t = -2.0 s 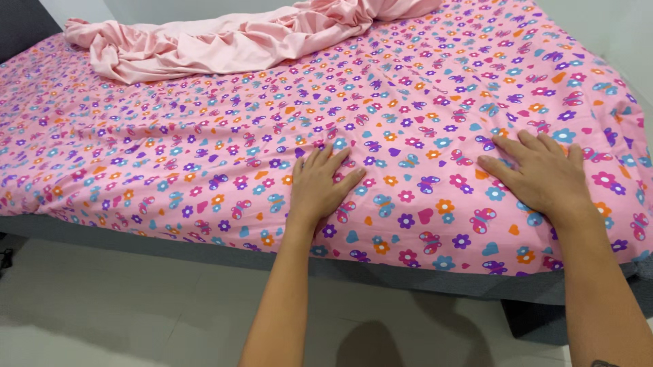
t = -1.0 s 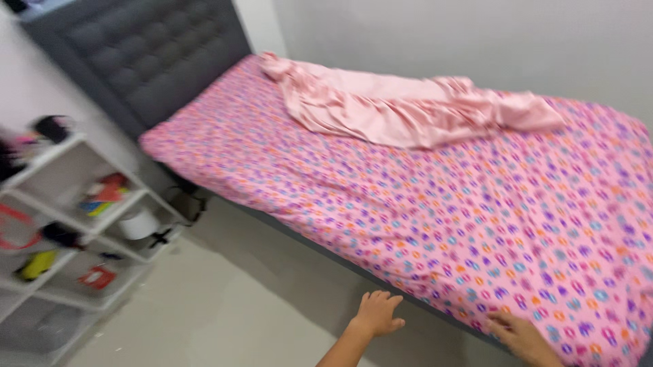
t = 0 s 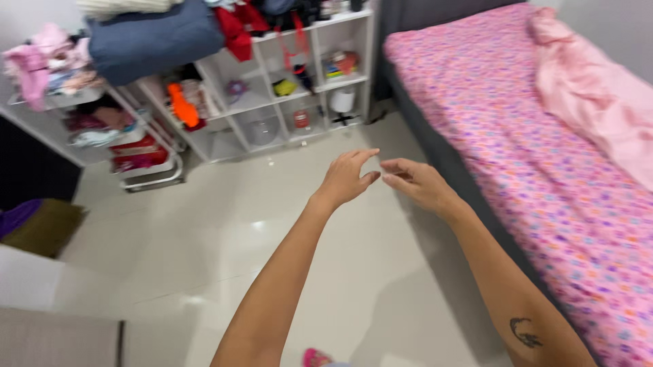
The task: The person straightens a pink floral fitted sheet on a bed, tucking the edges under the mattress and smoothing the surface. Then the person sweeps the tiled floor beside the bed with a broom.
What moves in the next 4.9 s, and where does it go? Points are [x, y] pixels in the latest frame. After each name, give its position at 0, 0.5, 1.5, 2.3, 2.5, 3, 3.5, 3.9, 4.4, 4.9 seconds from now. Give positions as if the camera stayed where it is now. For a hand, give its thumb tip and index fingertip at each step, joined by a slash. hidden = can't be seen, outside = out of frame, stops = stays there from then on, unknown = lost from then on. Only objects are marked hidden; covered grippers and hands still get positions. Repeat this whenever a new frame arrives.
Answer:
broom with yellow handle and purple head: hidden outside outside outside outside outside outside outside [91, 125] [169, 159]
left hand: [376, 175]/[376, 151] [257, 130]/[252, 116] [77, 91]/[71, 85] outside outside outside outside outside outside/[10, 12] [52, 89]/[81, 91]
right hand: [386, 178]/[382, 164] [258, 135]/[264, 122] [88, 94]/[90, 90] outside outside outside outside outside [54, 69]/[57, 82] [121, 111]/[127, 115]

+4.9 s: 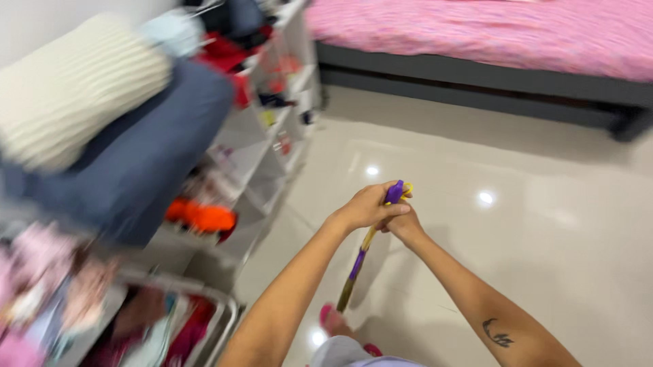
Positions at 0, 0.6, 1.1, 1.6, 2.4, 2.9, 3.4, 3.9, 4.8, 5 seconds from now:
broom with yellow handle and purple head: [366, 242] [532, 225] [538, 246] outside outside outside outside outside outside outside
left hand: [410, 211]/[408, 194] [576, 221]/[578, 210] outside outside unknown
right hand: [380, 208]/[379, 209] [554, 211]/[533, 196] [643, 216]/[616, 212] outside unknown

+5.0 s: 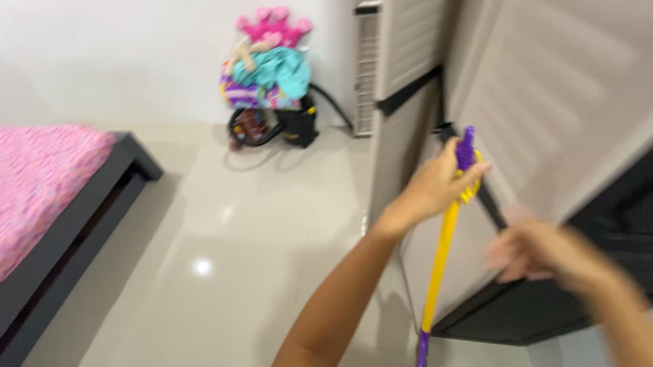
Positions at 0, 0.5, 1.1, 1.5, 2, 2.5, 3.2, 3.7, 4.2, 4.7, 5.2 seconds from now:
broom with yellow handle and purple head: [438, 273] [311, 234] [201, 182] [191, 148] [182, 109] [176, 83] [157, 63] [120, 59] [82, 63] [25, 78] outside
left hand: [487, 164]/[468, 159] [312, 242]/[309, 225] [191, 196]/[198, 165] [180, 155]/[176, 138] [159, 123]/[153, 111] [164, 94]/[158, 85] [142, 99]/[132, 99] [119, 78]/[110, 77] [87, 88]/[76, 90] [35, 94]/[22, 97] outside
right hand: [503, 218]/[491, 262] [308, 223]/[295, 226] [213, 178]/[213, 181] [200, 160]/[202, 164] [194, 126]/[198, 128] [189, 95]/[194, 94] [178, 68]/[180, 68] [147, 61]/[146, 60] [110, 57]/[108, 58] [56, 67]/[53, 68] outside

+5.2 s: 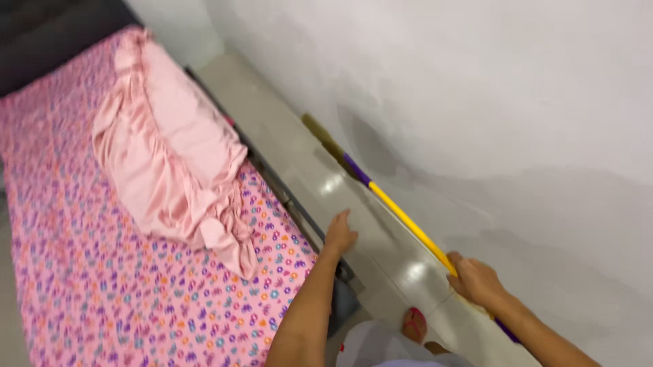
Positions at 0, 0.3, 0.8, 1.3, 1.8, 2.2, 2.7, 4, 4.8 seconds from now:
broom with yellow handle and purple head: [395, 209] [395, 152] [341, 76] [296, 30] outside outside outside outside outside
left hand: [355, 234]/[347, 209] [353, 196]/[341, 177] [316, 116]/[304, 102] [272, 59]/[261, 48] [253, 12]/[246, 4] outside outside outside [240, 5]/[237, 8]
right hand: [451, 280]/[452, 262] [448, 197]/[447, 185] [382, 104]/[384, 97] [326, 46]/[328, 43] [293, 1]/outside outside outside outside outside

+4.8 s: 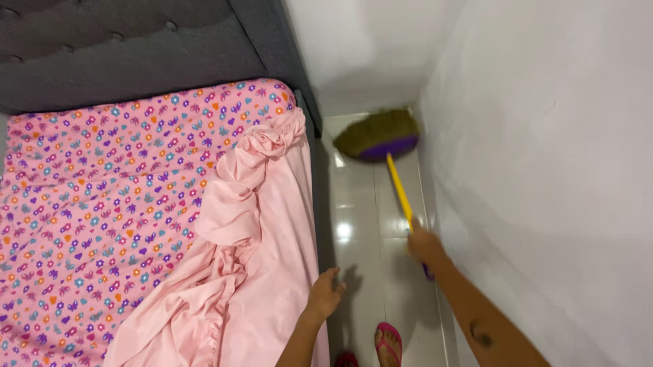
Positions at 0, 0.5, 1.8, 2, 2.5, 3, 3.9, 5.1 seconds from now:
broom with yellow handle and purple head: [398, 188] [399, 193] [356, 214] [360, 215] [371, 209] [360, 208] [397, 286] [382, 292]
left hand: [342, 286]/[336, 269] [374, 240]/[369, 221] [339, 300]/[338, 272] [320, 310]/[320, 286] [290, 328]/[288, 294] [289, 346]/[293, 315] [286, 341]/[294, 318] [296, 352]/[292, 323]
right hand: [411, 234]/[414, 217] [421, 247]/[421, 226] [380, 253]/[380, 244] [377, 246]/[381, 239] [377, 237]/[376, 235] [362, 229]/[364, 232] outside/[448, 358] outside/[438, 366]

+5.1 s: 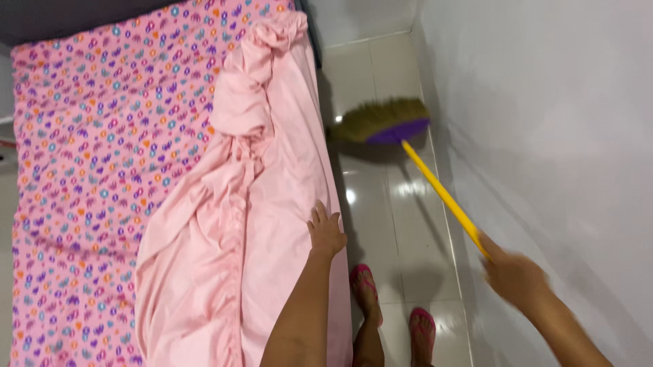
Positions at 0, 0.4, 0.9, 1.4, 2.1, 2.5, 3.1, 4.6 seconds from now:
broom with yellow handle and purple head: [430, 177] [389, 165] [453, 241] [424, 157] [449, 321] [407, 246] outside outside
left hand: [342, 237]/[335, 213] [333, 242]/[324, 219] [329, 259]/[306, 231] [332, 275]/[316, 243] [336, 292]/[325, 258] [344, 317]/[334, 285] outside/[336, 341] outside
right hand: [493, 266]/[487, 240] [424, 214]/[419, 199] [530, 360]/[524, 319] [442, 208]/[443, 196] outside [441, 308]/[436, 287] outside outside

